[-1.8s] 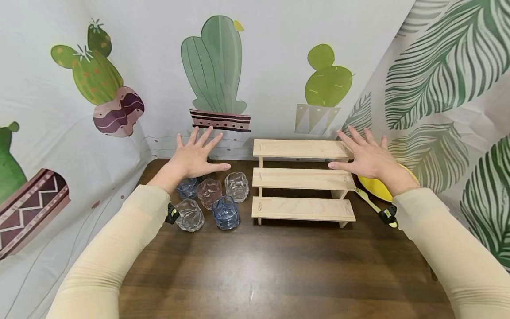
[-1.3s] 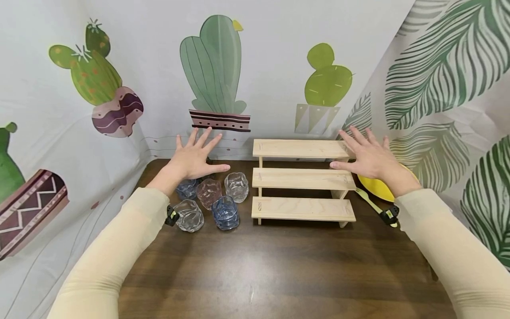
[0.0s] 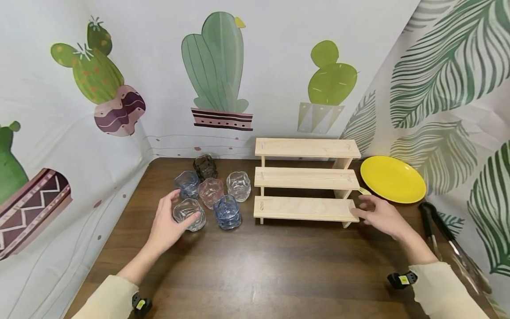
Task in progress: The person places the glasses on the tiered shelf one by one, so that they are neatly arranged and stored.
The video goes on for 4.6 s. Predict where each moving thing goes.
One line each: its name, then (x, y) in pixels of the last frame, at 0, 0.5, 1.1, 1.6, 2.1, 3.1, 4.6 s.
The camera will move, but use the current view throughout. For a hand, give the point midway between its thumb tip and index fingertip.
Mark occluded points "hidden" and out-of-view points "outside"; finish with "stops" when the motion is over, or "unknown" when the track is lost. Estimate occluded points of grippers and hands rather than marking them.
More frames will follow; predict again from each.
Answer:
clear faceted glass: (190, 214) (189, 215) (190, 214) (187, 214) (184, 208) (240, 165) (338, 133)
left hand: (189, 202) (188, 211) (189, 213) (187, 213) (184, 206) (242, 162) (338, 130)

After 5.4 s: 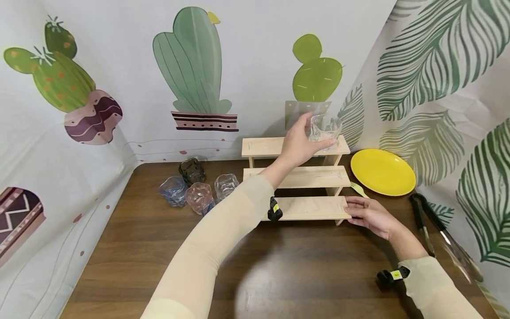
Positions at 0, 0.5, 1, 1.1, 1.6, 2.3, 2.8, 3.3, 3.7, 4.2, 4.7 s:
blue faceted glass: (174, 191) (174, 191) (174, 191) (174, 191) (174, 191) (172, 191) (172, 191) (171, 192) (166, 190) (162, 182) (179, 170)
left hand: (325, 125) (310, 126) (261, 146) (246, 149) (183, 171) (170, 189) (172, 190) (172, 191) (165, 188) (162, 178) (179, 167)

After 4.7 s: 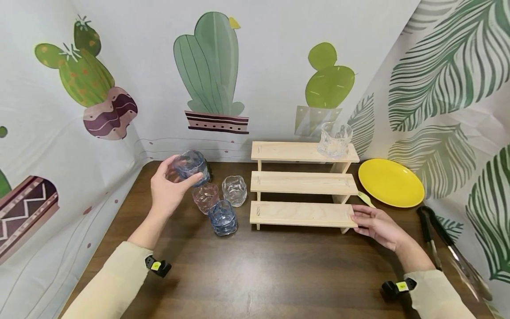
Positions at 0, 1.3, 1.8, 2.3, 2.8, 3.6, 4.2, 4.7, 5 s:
blue faceted glass: (190, 168) (281, 137) stops
left hand: (190, 165) (282, 131) (285, 132) (283, 132) (274, 129) (220, 153) (201, 187) (205, 194) (207, 194)

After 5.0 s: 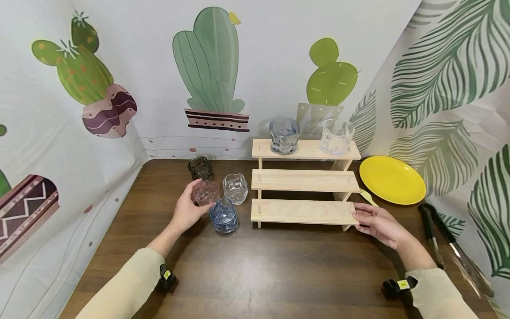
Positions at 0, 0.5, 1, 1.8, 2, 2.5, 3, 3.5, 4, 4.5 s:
pink faceted glass: (206, 194) (206, 193) (197, 190) (209, 181) (225, 182) (274, 178) (323, 176) (337, 172) stops
left hand: (207, 193) (208, 194) (199, 187) (213, 180) (230, 179) (280, 178) (329, 176) (344, 170) (343, 170) (326, 176)

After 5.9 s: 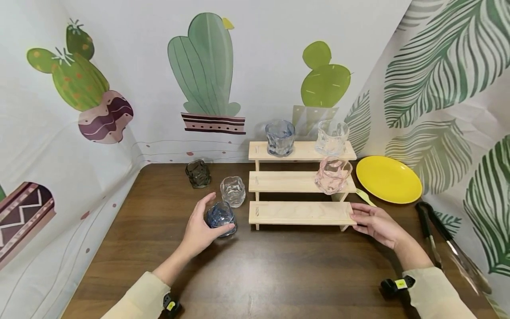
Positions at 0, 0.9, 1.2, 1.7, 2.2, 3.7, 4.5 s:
blue faceted glass: (221, 219) (221, 219) (221, 218) (223, 218) (239, 203) (282, 174) (282, 174)
left hand: (225, 210) (223, 218) (223, 219) (226, 219) (242, 203) (286, 172) (282, 172)

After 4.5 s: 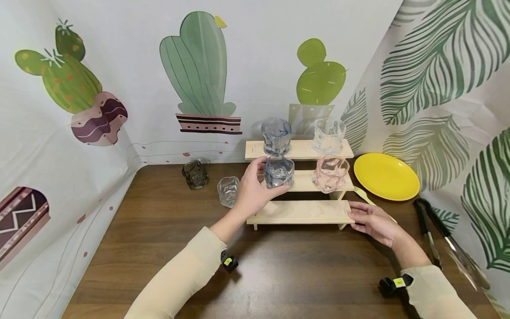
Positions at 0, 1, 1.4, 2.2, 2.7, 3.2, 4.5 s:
clear faceted glass: (229, 191) (229, 191) (229, 190) (229, 192) (228, 192) (224, 193) (278, 217)
left hand: (279, 172) (235, 184) (233, 186) (230, 191) (232, 192) (227, 192) (282, 216)

